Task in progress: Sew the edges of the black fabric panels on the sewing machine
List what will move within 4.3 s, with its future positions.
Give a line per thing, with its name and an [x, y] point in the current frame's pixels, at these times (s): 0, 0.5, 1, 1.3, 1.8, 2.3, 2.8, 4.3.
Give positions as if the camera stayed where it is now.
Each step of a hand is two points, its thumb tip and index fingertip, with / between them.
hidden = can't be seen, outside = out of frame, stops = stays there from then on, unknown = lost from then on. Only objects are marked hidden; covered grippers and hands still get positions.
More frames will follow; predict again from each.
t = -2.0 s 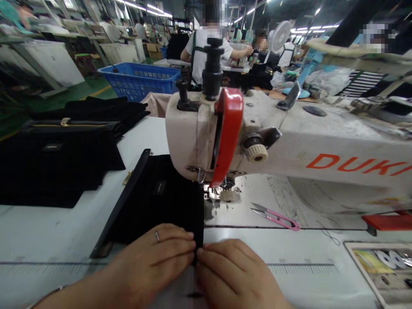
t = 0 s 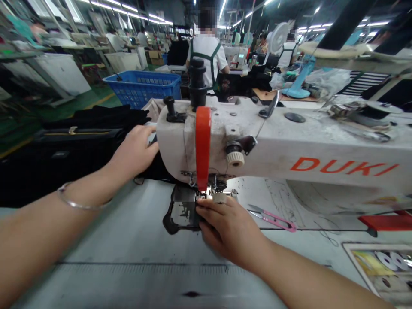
black fabric panel with zipper and label: hidden hidden [155, 262] [160, 261] [160, 256] [165, 262] [159, 262] [149, 237]
right hand: [202, 225]/[194, 213] [195, 236]/[189, 213] [196, 251]/[198, 251] [199, 255]/[200, 256] [195, 249]/[192, 243] [198, 251]/[201, 252] [200, 239]/[200, 241] outside/[201, 307]

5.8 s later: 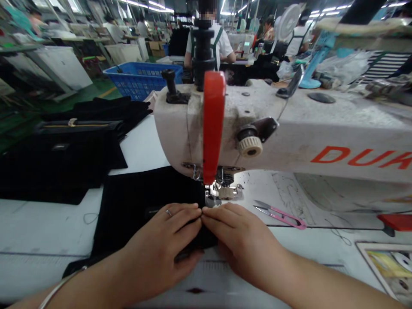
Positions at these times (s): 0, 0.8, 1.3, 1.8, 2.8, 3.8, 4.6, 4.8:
black fabric panel with zipper and label: [148, 210] [155, 210] [153, 209] [148, 199] [152, 157] [147, 171] [147, 169] [148, 167]
left hand: [198, 241]/[205, 224] [195, 242]/[201, 225] [193, 243]/[204, 227] [196, 227]/[205, 216] [187, 192]/[193, 191] [200, 191]/[201, 194] [198, 188]/[201, 190] [199, 190]/[201, 194]
right hand: [215, 232]/[199, 222] [214, 237]/[218, 243] [218, 236]/[217, 240] [218, 226]/[202, 218] [221, 200]/[221, 203] [215, 203]/[205, 195] [216, 204]/[204, 189] [215, 205]/[203, 191]

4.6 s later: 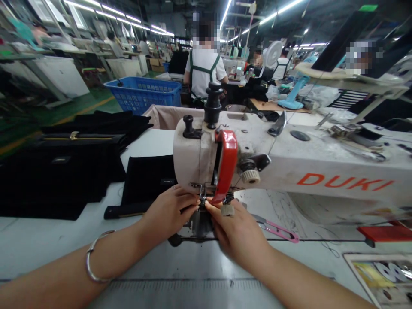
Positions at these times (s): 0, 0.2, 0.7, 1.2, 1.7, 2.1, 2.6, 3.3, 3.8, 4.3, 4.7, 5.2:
black fabric panel with zipper and label: [149, 185] [150, 182] [152, 184] hidden outside hidden hidden hidden hidden hidden hidden hidden
black fabric panel with zipper and label: [61, 165] [61, 165] [61, 165] [61, 165] [61, 165] [61, 162] [72, 282] [118, 269] [122, 293] outside outside hidden
left hand: [198, 203]/[201, 205] [199, 205]/[201, 208] [196, 264]/[193, 209] unknown

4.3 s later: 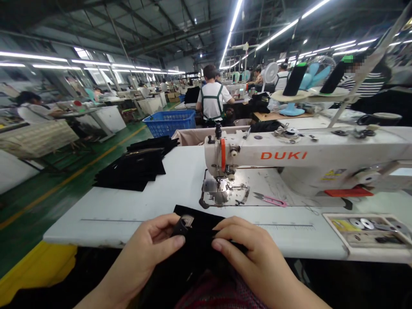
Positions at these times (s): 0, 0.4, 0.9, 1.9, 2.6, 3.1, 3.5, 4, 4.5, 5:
black fabric panel with zipper and label: [196, 249] [200, 252] [198, 252] [185, 268] [180, 198] [182, 200] [183, 196] stops
left hand: [186, 238]/[190, 224] [188, 241]/[189, 232] [189, 247]/[188, 241] [192, 236]/[194, 234] [215, 178]/[213, 175] [215, 191]/[220, 189] [215, 189]/[221, 189] [215, 191]/[221, 190] [214, 190]/[220, 189] [202, 219]/[219, 207]
right hand: [215, 243]/[213, 247] [221, 247]/[220, 255] [214, 255]/[214, 259] [216, 255]/[195, 264] [217, 199]/[218, 202] [222, 203]/[220, 207] [223, 204]/[221, 209] [222, 203]/[222, 209] [220, 205]/[219, 209] [242, 192]/[241, 191]

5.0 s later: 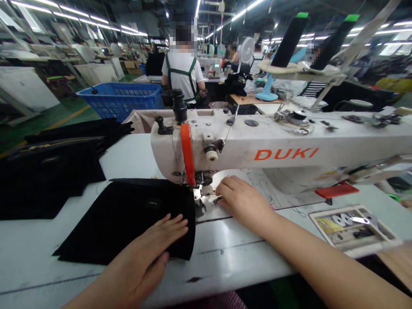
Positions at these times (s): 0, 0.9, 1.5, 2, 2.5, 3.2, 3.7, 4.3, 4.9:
black fabric panel with zipper and label: [132, 219] [135, 220] [140, 222] [144, 223] [143, 222] [140, 210] [144, 189] [139, 172] [136, 170]
left hand: [164, 255]/[189, 231] [155, 254]/[184, 234] [166, 277]/[194, 260] [172, 273]/[193, 262] [178, 274]/[197, 270] [180, 257]/[195, 257] [179, 224]/[193, 225] [181, 189]/[189, 194] [174, 187]/[185, 184]
right hand: [221, 198]/[220, 197] [199, 272]/[201, 277] [201, 281]/[198, 281] [206, 284]/[197, 283] [211, 283]/[203, 283] [203, 266]/[192, 263] [199, 238]/[193, 236] [199, 219]/[191, 210] [198, 217]/[190, 212]

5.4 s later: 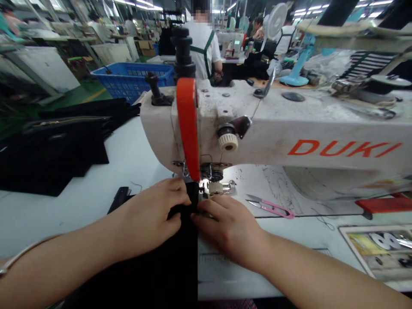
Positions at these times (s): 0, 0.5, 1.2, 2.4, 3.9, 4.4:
black fabric panel with zipper and label: [151, 262] [145, 265] [140, 268] [137, 283] [156, 188] [154, 169]
left hand: [176, 211]/[194, 210] [186, 214]/[200, 202] outside outside [179, 235]/[200, 237] [183, 201]/[197, 201]
right hand: [199, 221]/[192, 218] [201, 227]/[195, 225] outside outside [200, 242]/[191, 234] [203, 213]/[194, 204]

